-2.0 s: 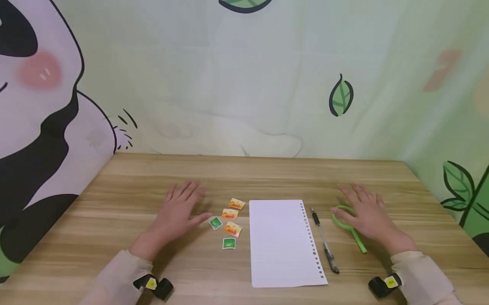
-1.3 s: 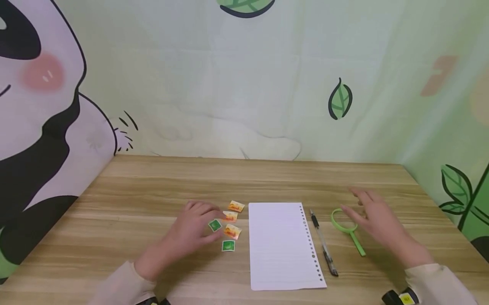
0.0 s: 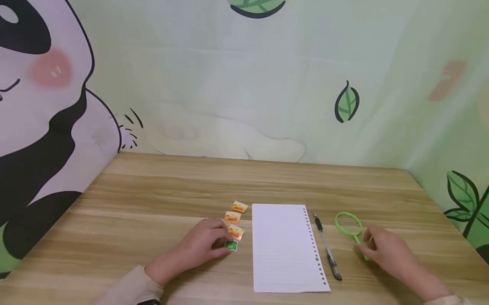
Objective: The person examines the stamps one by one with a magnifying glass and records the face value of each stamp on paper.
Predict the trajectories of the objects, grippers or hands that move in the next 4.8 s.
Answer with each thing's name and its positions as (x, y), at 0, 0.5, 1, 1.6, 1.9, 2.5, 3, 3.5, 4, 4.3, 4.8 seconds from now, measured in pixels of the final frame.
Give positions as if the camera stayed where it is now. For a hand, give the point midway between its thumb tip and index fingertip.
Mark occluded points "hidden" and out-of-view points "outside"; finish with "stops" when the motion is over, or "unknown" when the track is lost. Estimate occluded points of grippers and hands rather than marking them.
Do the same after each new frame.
green magnifying glass: (353, 233) (353, 232) (356, 230) (339, 207) (312, 209) (272, 230) (256, 246) (251, 254) (252, 254) (255, 249) (286, 220)
right hand: (347, 238) (347, 239) (352, 236) (339, 215) (316, 215) (281, 231) (266, 244) (262, 249) (263, 250) (266, 245) (292, 225)

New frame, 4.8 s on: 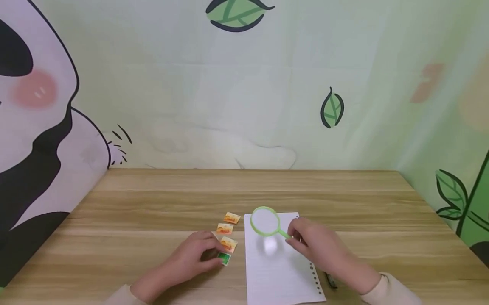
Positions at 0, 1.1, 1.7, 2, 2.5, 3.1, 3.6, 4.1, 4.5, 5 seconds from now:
green magnifying glass: (276, 229) (328, 220) (338, 230) (341, 234) (340, 234) (338, 229) stops
black and clear pen: (325, 265) (325, 265) (325, 265) (325, 265) (325, 265) (325, 265) (325, 265) (325, 265) (320, 255) (320, 255)
left hand: (225, 250) (242, 240) (248, 239) stops
right hand: (283, 233) (327, 226) (336, 234) (338, 239) (336, 241) (332, 231) (312, 227) (306, 231) stops

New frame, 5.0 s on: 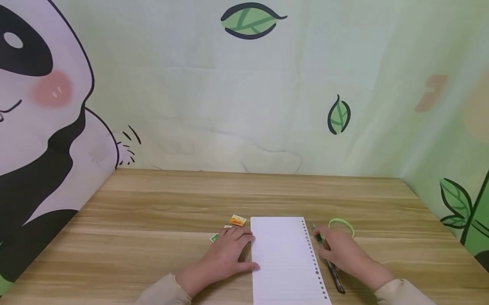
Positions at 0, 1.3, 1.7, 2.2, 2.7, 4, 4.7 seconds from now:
black and clear pen: (328, 258) (311, 233) (325, 226) (322, 220) (317, 210) (295, 225) (294, 228)
right hand: (308, 235) (302, 222) (297, 212) (292, 202) (281, 202) (262, 224) (264, 224)

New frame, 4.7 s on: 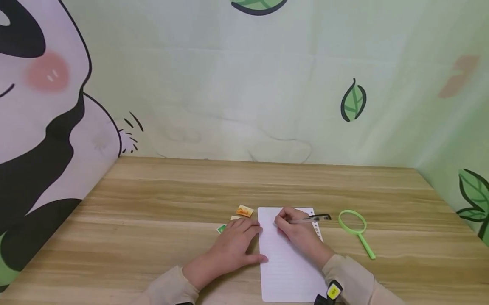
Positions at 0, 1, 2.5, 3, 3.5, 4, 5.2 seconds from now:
black and clear pen: (303, 220) (303, 219) (307, 217) (306, 217) (306, 216) (308, 216) (317, 207)
right hand: (271, 216) (274, 217) (278, 215) (278, 215) (279, 215) (278, 216) (285, 207)

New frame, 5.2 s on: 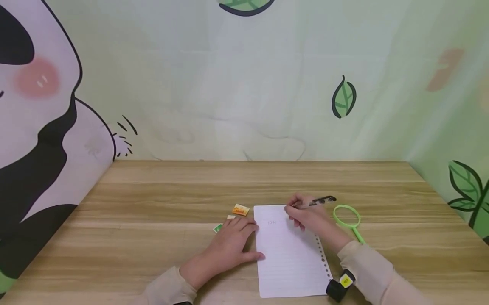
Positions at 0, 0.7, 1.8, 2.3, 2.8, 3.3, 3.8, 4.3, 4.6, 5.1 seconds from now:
black and clear pen: (311, 203) (321, 204) (312, 218) (323, 233) (333, 241) (336, 252) stops
right hand: (280, 204) (288, 201) (308, 207) (313, 203) (312, 204) (314, 215) (313, 219) (312, 221) (313, 219) (328, 211)

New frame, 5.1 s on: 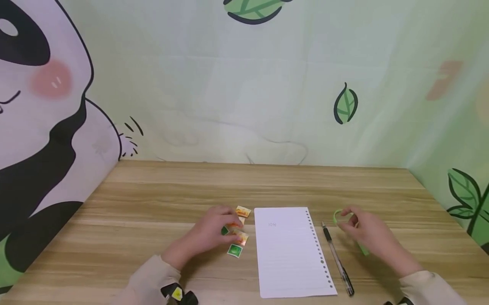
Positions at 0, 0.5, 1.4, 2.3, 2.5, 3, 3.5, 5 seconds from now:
green magnifying glass: (351, 230) (351, 230) (349, 230) (352, 221) (352, 213) (334, 208) (300, 218) (259, 241)
right hand: (328, 214) (345, 227) (345, 237) (351, 228) (350, 222) (335, 216) (303, 224) (269, 240)

